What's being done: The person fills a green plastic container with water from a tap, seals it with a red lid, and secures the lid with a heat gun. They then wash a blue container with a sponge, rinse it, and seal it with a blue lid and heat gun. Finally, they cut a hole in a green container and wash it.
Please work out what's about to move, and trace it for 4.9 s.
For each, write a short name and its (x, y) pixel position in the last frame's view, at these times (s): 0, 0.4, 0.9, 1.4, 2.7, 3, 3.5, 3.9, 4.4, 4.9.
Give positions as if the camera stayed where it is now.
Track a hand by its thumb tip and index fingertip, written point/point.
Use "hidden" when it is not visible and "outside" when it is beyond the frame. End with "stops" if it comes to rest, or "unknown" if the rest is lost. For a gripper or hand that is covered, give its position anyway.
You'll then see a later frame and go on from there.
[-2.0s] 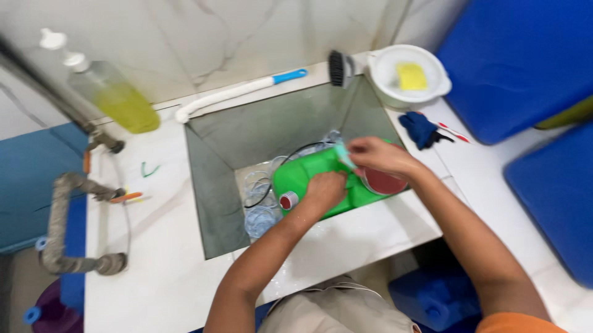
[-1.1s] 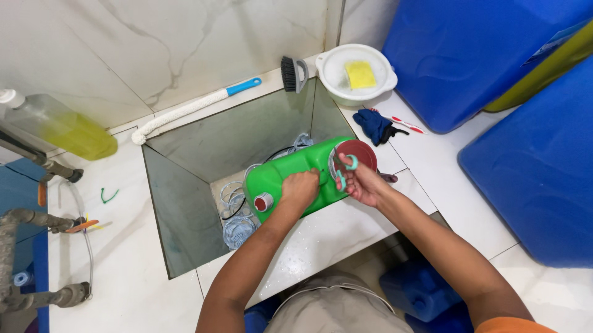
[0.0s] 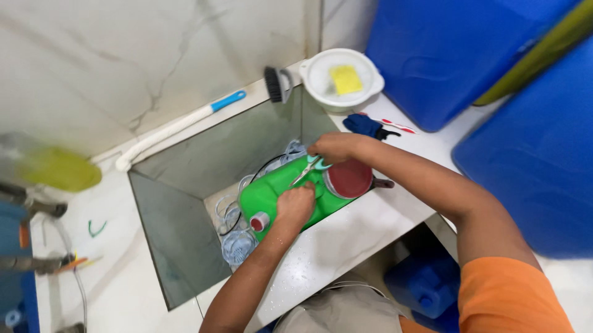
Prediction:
green plastic jug with red caps: (295, 192) (294, 193) (294, 194) (283, 192) (233, 190) (241, 183) (252, 173) (256, 173) stops
scissors with teal handles: (309, 167) (311, 166) (307, 165) (308, 128) (351, 130) (315, 93) (313, 196) (312, 182) (296, 198) (305, 169)
large clear plastic seal ring: (328, 183) (328, 183) (328, 183) (352, 155) (341, 195) (364, 119) hidden hidden hidden hidden
left hand: (307, 193)/(306, 192) (307, 194)/(306, 193) (306, 194)/(306, 194) (284, 200)/(281, 195) (200, 169)/(200, 174) (229, 151)/(227, 151) (252, 142)/(251, 142) (262, 148)/(262, 149) (273, 147)/(272, 149) (273, 148)/(272, 150)
right hand: (324, 162)/(318, 158) (327, 164)/(319, 158) (324, 164)/(316, 158) (321, 125)/(318, 120) (340, 148)/(342, 139) (312, 103)/(319, 95) (320, 185)/(321, 213) (308, 180)/(307, 195) (308, 195)/(306, 187) (311, 178)/(312, 169)

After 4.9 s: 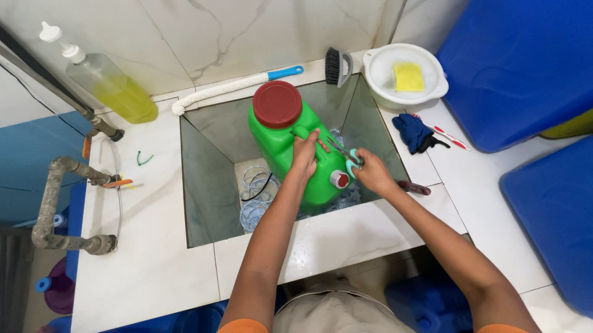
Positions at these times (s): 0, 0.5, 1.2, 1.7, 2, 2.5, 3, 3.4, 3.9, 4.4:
green plastic jug with red caps: (296, 146) (300, 147) (277, 157) (302, 150) (328, 172) (324, 173) (298, 164) (308, 151) (311, 159) (280, 159)
scissors with teal handles: (347, 156) (332, 168) (369, 157) (462, 176) (462, 191) stops
yellow sponge: (409, 77) (409, 77) (409, 77) (409, 77) (409, 77) (409, 77) (403, 70) (346, 98) (329, 105) (317, 123)
small clear plastic cap seal: (337, 179) (347, 175) (356, 172) hidden hidden hidden hidden hidden hidden hidden
left hand: (318, 129)/(317, 131) (325, 130)/(324, 131) (276, 126)/(278, 127) (296, 127)/(298, 140) (343, 168)/(328, 167) (340, 178)/(325, 164) (305, 151)/(287, 149) (324, 137)/(311, 136) (328, 152)/(314, 150) (280, 141)/(265, 146)
right hand: (349, 168)/(352, 160) (345, 175)/(347, 163) (364, 159)/(374, 154) (457, 182)/(468, 177) (474, 218)/(481, 213) (516, 272)/(504, 268) (383, 79)/(404, 60) (346, 101)/(353, 88) (322, 117)/(326, 117) (311, 132)/(316, 116)

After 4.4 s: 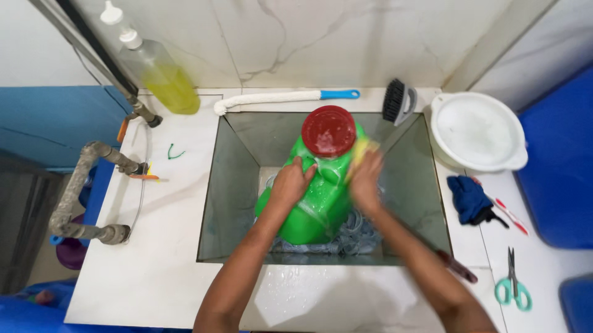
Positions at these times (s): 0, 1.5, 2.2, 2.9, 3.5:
yellow sponge: (361, 154) (323, 126) (352, 180) (353, 139) (363, 170)
left hand: (318, 166)/(300, 165) (275, 158)/(273, 168) (298, 152)/(282, 135) (307, 171)/(297, 154) (296, 163)/(285, 151)
right hand: (353, 161)/(363, 145) (330, 141)/(334, 128) (340, 172)/(338, 171) (348, 130)/(345, 133) (356, 157)/(351, 154)

